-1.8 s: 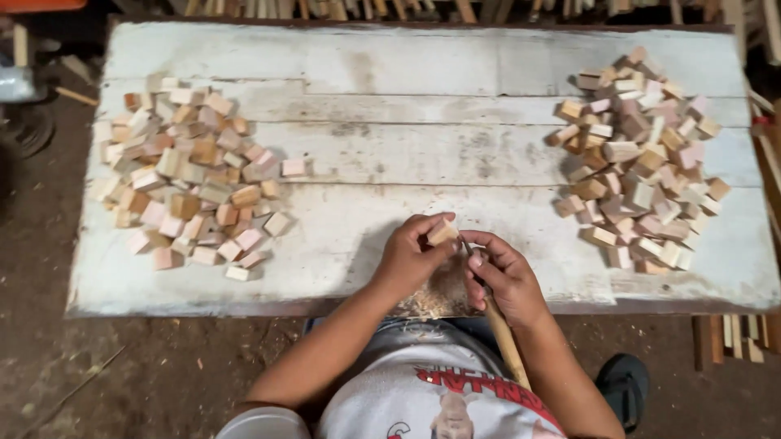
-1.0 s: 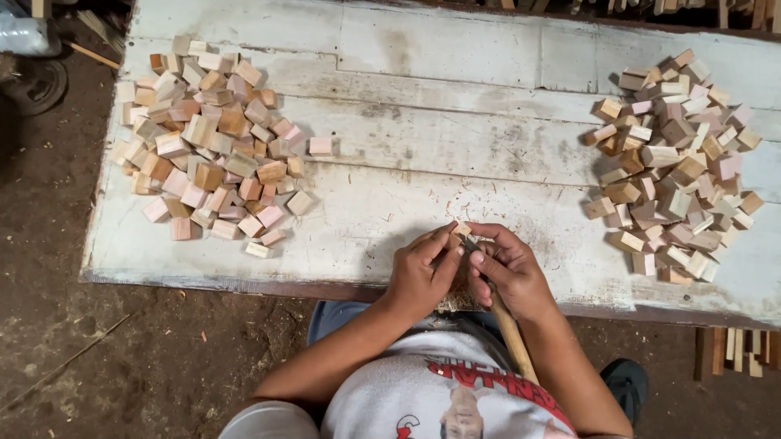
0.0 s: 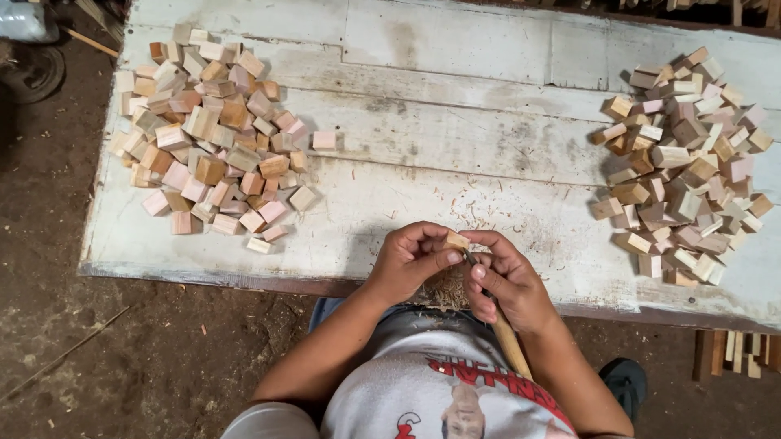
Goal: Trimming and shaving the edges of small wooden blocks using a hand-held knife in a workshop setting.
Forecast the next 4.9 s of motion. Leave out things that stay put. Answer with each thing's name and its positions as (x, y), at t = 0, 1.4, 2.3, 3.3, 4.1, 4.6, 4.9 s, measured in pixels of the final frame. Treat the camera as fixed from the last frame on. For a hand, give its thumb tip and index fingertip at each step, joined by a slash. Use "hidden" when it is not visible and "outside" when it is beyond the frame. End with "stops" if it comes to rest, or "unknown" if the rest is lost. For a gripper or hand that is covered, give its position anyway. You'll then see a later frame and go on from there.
long wooden-handled knife: (502, 324) (493, 317) (483, 321) (492, 317) (484, 316) (477, 318) (484, 316)
small tan wooden block: (455, 243) (447, 234) (438, 242) (443, 253) (433, 238) (436, 235) (433, 245)
left hand: (457, 257)/(452, 239) (455, 252)/(450, 228) (435, 258)/(434, 233) (441, 266)/(441, 244) (437, 250)/(430, 223) (431, 250)/(425, 236) (438, 251)/(422, 245)
right hand: (474, 269)/(461, 238) (466, 264)/(457, 229) (453, 273)/(444, 236) (467, 259)/(452, 239) (456, 264)/(444, 229) (447, 264)/(441, 227) (454, 257)/(441, 231)

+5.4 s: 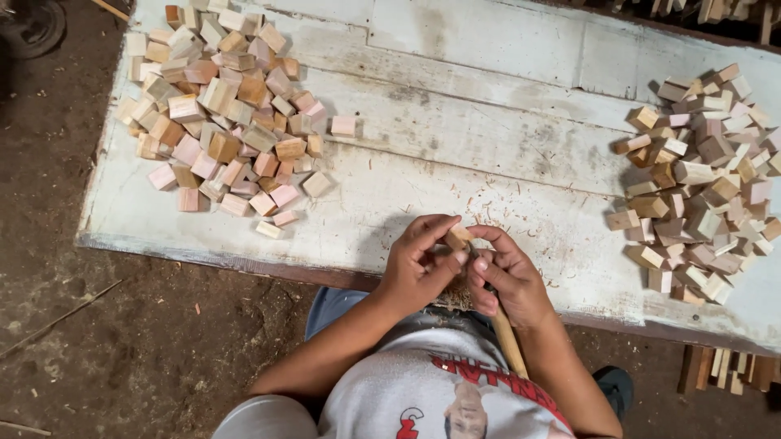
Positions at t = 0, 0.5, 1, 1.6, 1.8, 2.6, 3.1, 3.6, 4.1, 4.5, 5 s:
long wooden-handled knife: (500, 321) (505, 320) (521, 319) (498, 327) (499, 327) (505, 323) (502, 325) (503, 325) (509, 309) (444, 253) (370, 183)
small tan wooden block: (459, 237) (460, 237) (464, 241) (456, 241) (460, 242) (462, 241) (455, 240) (453, 243) (463, 254) (306, 148) (264, 129)
left hand: (460, 255)/(456, 220) (460, 248)/(455, 214) (462, 258)/(470, 226) (457, 259)/(451, 232) (460, 262)/(455, 236) (465, 257)/(462, 229) (448, 249)/(459, 224) (447, 250)/(451, 231) (453, 262)/(457, 242) (303, 158)/(286, 141) (225, 120)/(177, 83)
right hand: (478, 262)/(467, 231) (480, 261)/(470, 233) (509, 255)/(494, 220) (468, 273)/(457, 230) (472, 271)/(461, 236) (481, 258)/(470, 235) (476, 267)/(464, 231) (477, 264)/(463, 236) (493, 242)/(484, 218) (367, 160)/(356, 120) (261, 81)/(255, 53)

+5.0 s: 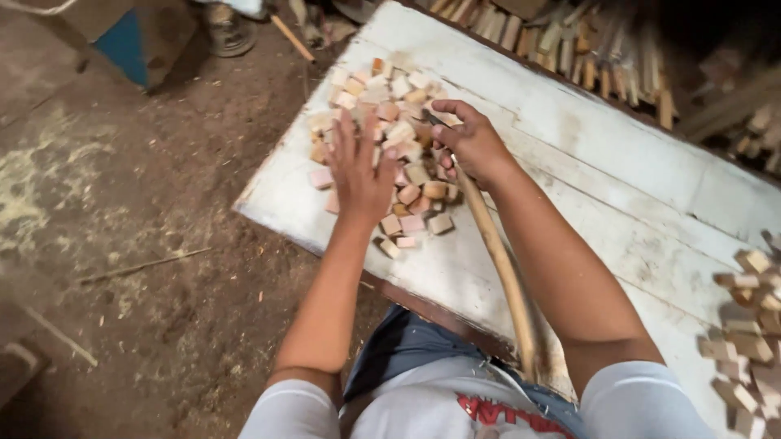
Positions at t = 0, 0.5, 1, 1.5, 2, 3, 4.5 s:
long wooden-handled knife: (492, 238) outside outside (613, 426) (610, 428) outside (606, 438)
small tan wooden block: (419, 167) (385, 145) stops
small orange-brown wooden block: (736, 280) (736, 280) (676, 301) (605, 325) (594, 330) (573, 336) (566, 331)
left hand: (395, 150)/(372, 113) (686, 295)/(713, 259) (721, 302)/(741, 262) (589, 339)/(605, 311) (595, 345)/(598, 316) (578, 353)/(574, 330) (573, 350)/(573, 323)
right hand: (435, 130)/(435, 108) (743, 403)/(733, 369) outside (602, 356)/(607, 319) (598, 353)/(595, 324) (586, 373)/(584, 334) (595, 372)/(587, 334)

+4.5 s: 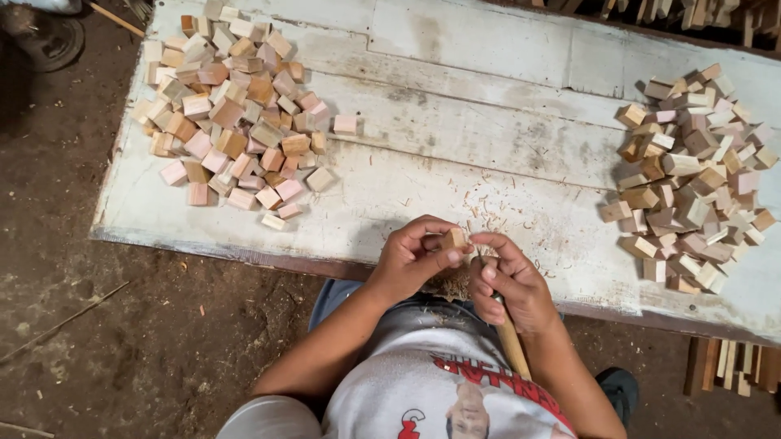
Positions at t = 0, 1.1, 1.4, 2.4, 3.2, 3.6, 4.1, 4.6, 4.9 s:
long wooden-handled knife: (505, 326) (512, 324) (515, 320) (509, 313) (520, 306) (492, 305) (484, 304) (517, 301) (496, 306)
small orange-brown wooden block: (454, 240) (467, 250) (469, 249) (456, 250) (453, 239) (442, 223) (447, 224) (457, 237) (455, 235)
left hand: (463, 256)/(461, 230) (464, 263)/(468, 239) (462, 252)/(471, 234) (470, 268)/(462, 247) (455, 256)/(457, 227) (451, 232)/(443, 214) (443, 233)/(444, 211) (461, 249)/(457, 229) (454, 251)/(452, 229)
right hand: (484, 269)/(473, 236) (491, 263)/(478, 233) (499, 253)/(490, 230) (489, 254)/(476, 232) (508, 246)/(501, 218) (469, 256)/(459, 226) (459, 255)/(452, 218) (502, 236)/(490, 212) (474, 260)/(460, 222)

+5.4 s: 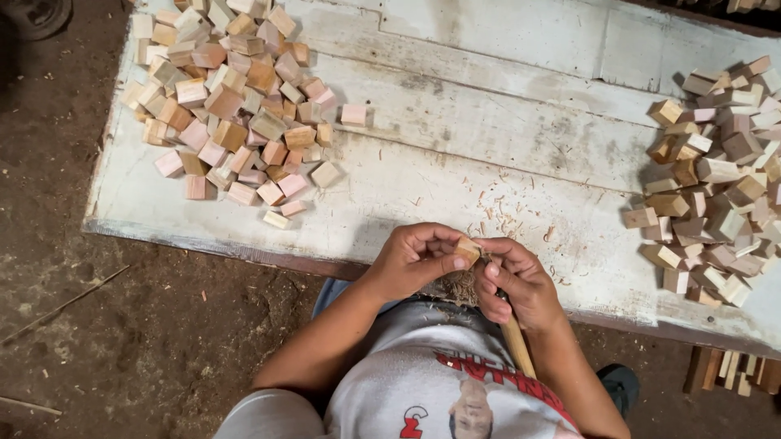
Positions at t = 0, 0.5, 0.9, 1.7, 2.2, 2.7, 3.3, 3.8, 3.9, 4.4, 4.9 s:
long wooden-handled knife: (510, 324) (516, 322) (515, 322) (521, 317) (515, 318) (503, 300) (369, 171) (601, 293) (622, 323) (632, 349) (538, 314)
small orange-brown wooden block: (467, 251) (466, 238) (471, 252) (465, 239) (470, 243) (451, 227) (393, 143) (341, 68) stops
small golden wooden block: (666, 111) (666, 111) (666, 111) (666, 111) (666, 111) (666, 111) (666, 111) (666, 111) (666, 111) (652, 129) (519, 218)
left hand: (465, 263)/(468, 239) (476, 258)/(478, 220) (475, 266)/(476, 238) (462, 239)/(478, 219) (463, 239)/(475, 225) (436, 231)/(439, 206) (239, 60)/(219, 37) (567, 123)/(581, 86) (629, 123)/(647, 90) (638, 136)/(654, 124) (512, 235)/(516, 211)
right hand: (489, 268)/(475, 242) (498, 268)/(487, 237) (494, 265)/(481, 235) (503, 259)/(493, 223) (497, 256)/(486, 233) (476, 232)/(465, 206) (255, 57)/(235, 40) (605, 192)/(598, 164) (650, 240)/(642, 211) (664, 275)/(655, 245) (519, 250)/(518, 216)

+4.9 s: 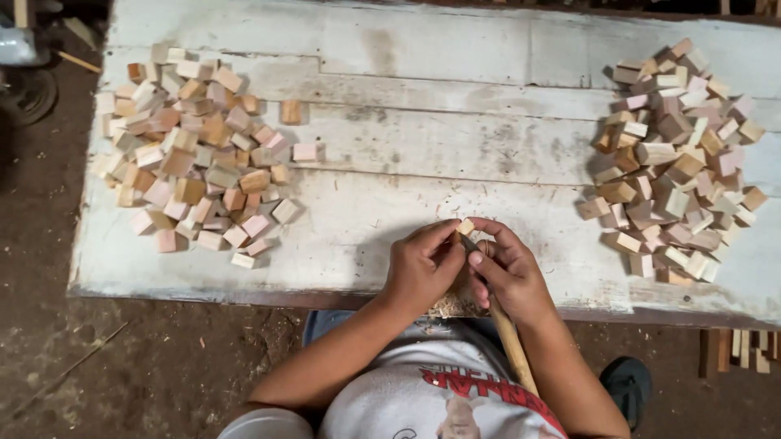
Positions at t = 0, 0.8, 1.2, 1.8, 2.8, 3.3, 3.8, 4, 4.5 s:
long wooden-handled knife: (500, 317) (489, 338) (491, 334) (508, 325) (482, 338) (491, 330) (491, 330) (484, 335) (499, 320)
small golden wooden block: (464, 227) (443, 252) (444, 260) (443, 265) (439, 257) (445, 262) (440, 258) (438, 259) (432, 248)
left hand: (461, 244)/(462, 220) (447, 264)/(439, 242) (449, 273)/(444, 251) (445, 275)/(451, 251) (441, 275)/(434, 247) (452, 281)/(447, 253) (436, 259)/(445, 242) (434, 260)/(438, 240) (429, 257)/(432, 228)
right hand: (474, 257)/(469, 224) (461, 282)/(449, 244) (466, 277)/(451, 255) (492, 262)/(482, 238) (451, 286)/(440, 249) (468, 270)/(454, 247) (467, 272)/(451, 239) (455, 281)/(441, 248) (482, 257)/(471, 234)

